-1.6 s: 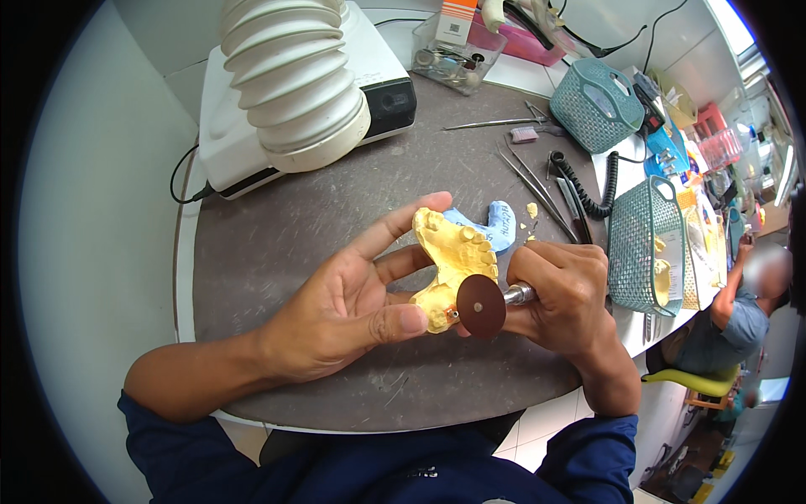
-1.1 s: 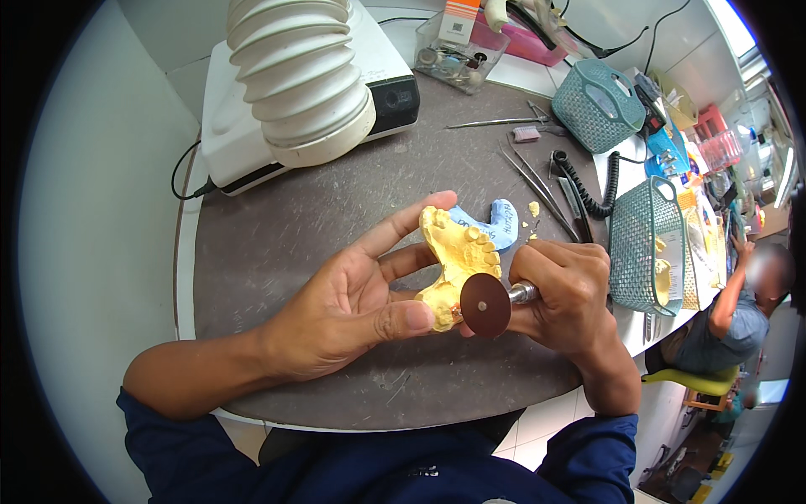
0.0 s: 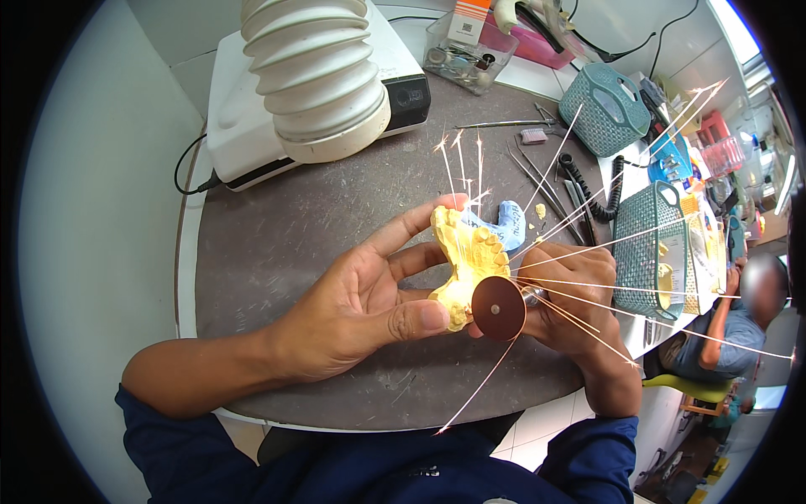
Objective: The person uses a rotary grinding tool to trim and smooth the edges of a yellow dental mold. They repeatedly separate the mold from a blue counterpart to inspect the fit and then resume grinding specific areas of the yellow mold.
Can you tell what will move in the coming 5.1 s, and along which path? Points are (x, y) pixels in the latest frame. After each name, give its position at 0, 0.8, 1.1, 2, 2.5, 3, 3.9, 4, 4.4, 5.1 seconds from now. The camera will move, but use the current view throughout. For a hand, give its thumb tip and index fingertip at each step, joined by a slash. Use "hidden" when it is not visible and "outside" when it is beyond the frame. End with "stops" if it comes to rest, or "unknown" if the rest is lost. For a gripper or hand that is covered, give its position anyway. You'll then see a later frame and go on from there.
yellow dental mold: (472, 262) (475, 262) (475, 262) (475, 262) (475, 261) (475, 265) (457, 261) (456, 261) (442, 223) (424, 225)
rotary grinding tool with brown disc: (543, 294) (545, 292) (545, 294) (545, 293) (550, 291) (548, 294) (595, 245) (610, 213) (552, 182) (526, 163)
right hand: (476, 321)/(538, 293) (476, 319)/(538, 291) (477, 320)/(543, 293) (476, 320)/(542, 293) (482, 313)/(546, 290) (479, 320)/(547, 293) (530, 244)/(576, 236) (563, 212)/(594, 195) (542, 194)/(551, 144) (515, 172)/(525, 149)

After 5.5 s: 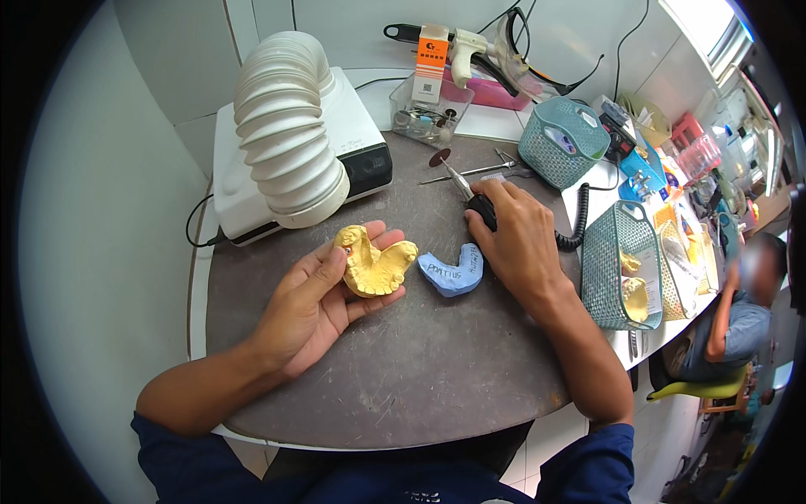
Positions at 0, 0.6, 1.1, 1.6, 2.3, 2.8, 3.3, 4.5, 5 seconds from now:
yellow dental mold: (374, 266) (374, 259) (384, 283) (398, 294) (394, 304) (394, 298) (395, 292) (409, 346) (409, 356)
blue dental mold: (452, 275) (452, 275) (463, 341) (437, 295) (424, 304) (423, 300) (427, 297) (425, 312) (419, 317)
left hand: (345, 240)/(383, 227) (372, 279)/(374, 218) (360, 262)/(386, 234) (379, 281)/(403, 252) (379, 277)/(406, 260) (393, 303)/(401, 253) (401, 351)/(389, 249) (415, 371)/(385, 304) (414, 368)/(381, 320)
right hand: (477, 215)/(484, 193) (470, 242)/(468, 206) (497, 354)/(451, 301) (439, 338)/(451, 248) (427, 352)/(435, 255) (431, 349)/(436, 255) (441, 346)/(436, 288) (439, 347)/(432, 290) (445, 342)/(427, 300)

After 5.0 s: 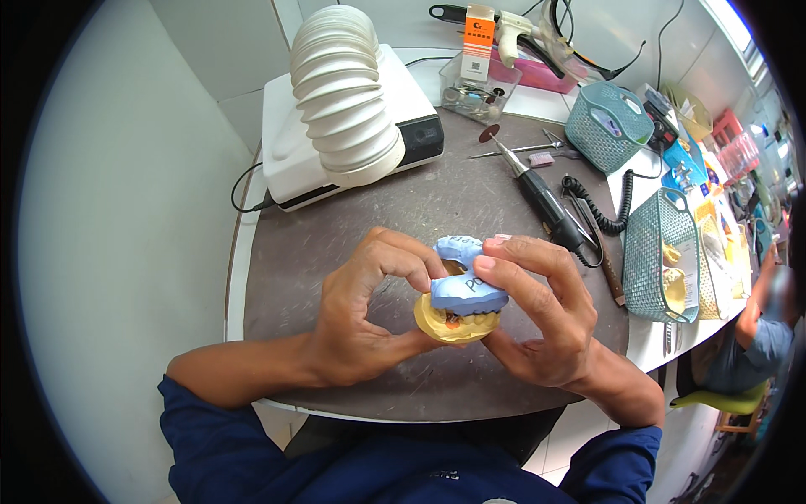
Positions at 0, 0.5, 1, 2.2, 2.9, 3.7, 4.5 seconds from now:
yellow dental mold: (453, 323) (474, 325) (477, 325) (468, 318) (469, 304) (461, 319) (446, 287)
blue dental mold: (467, 282) (477, 282) (471, 285) (468, 278) (487, 268) (476, 278) (471, 259)
left hand: (456, 337)/(429, 283) (455, 328)/(458, 254) (447, 329)/(457, 267) (442, 334)/(450, 255) (458, 333)/(443, 249) (470, 350)/(445, 295) (461, 329)/(447, 253)
right hand: (488, 313)/(477, 264) (472, 335)/(499, 264) (466, 335)/(481, 253) (464, 339)/(484, 251) (484, 315)/(488, 238) (465, 321)/(478, 254) (472, 310)/(480, 243)

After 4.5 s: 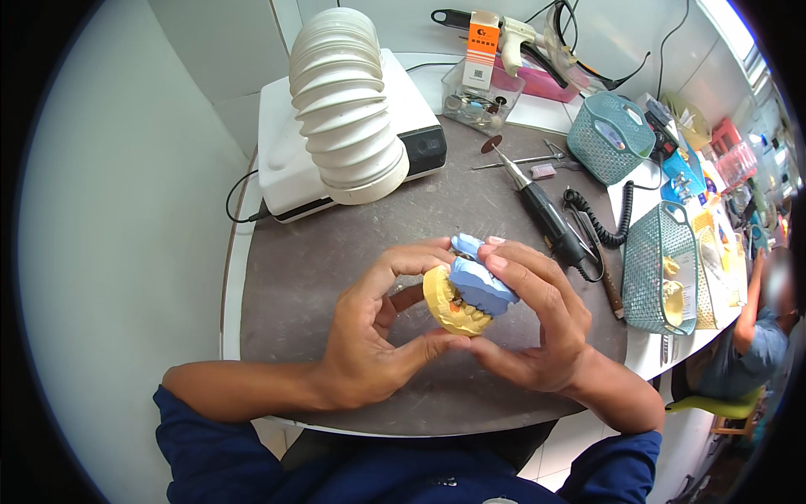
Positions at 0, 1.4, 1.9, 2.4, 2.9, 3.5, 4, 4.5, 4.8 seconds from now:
yellow dental mold: (451, 306) (421, 300) (418, 321) (425, 346) stops
blue dental mold: (479, 280) (490, 262) stops
rotary grinding tool with brown disc: (540, 209) (537, 197) (541, 283) (528, 309) stops
left hand: (465, 347)/(453, 272) (397, 253)/(458, 253) (399, 267)/(463, 283) (413, 281)/(473, 307) (414, 285)/(470, 311) (415, 287)/(470, 311) (416, 288)/(467, 311) (418, 281)/(475, 312) (414, 284)/(467, 315)
right hand: (476, 327)/(489, 264) (530, 199)/(538, 176) (479, 319)/(535, 291) (467, 346)/(530, 311) (467, 350)/(530, 315) stops

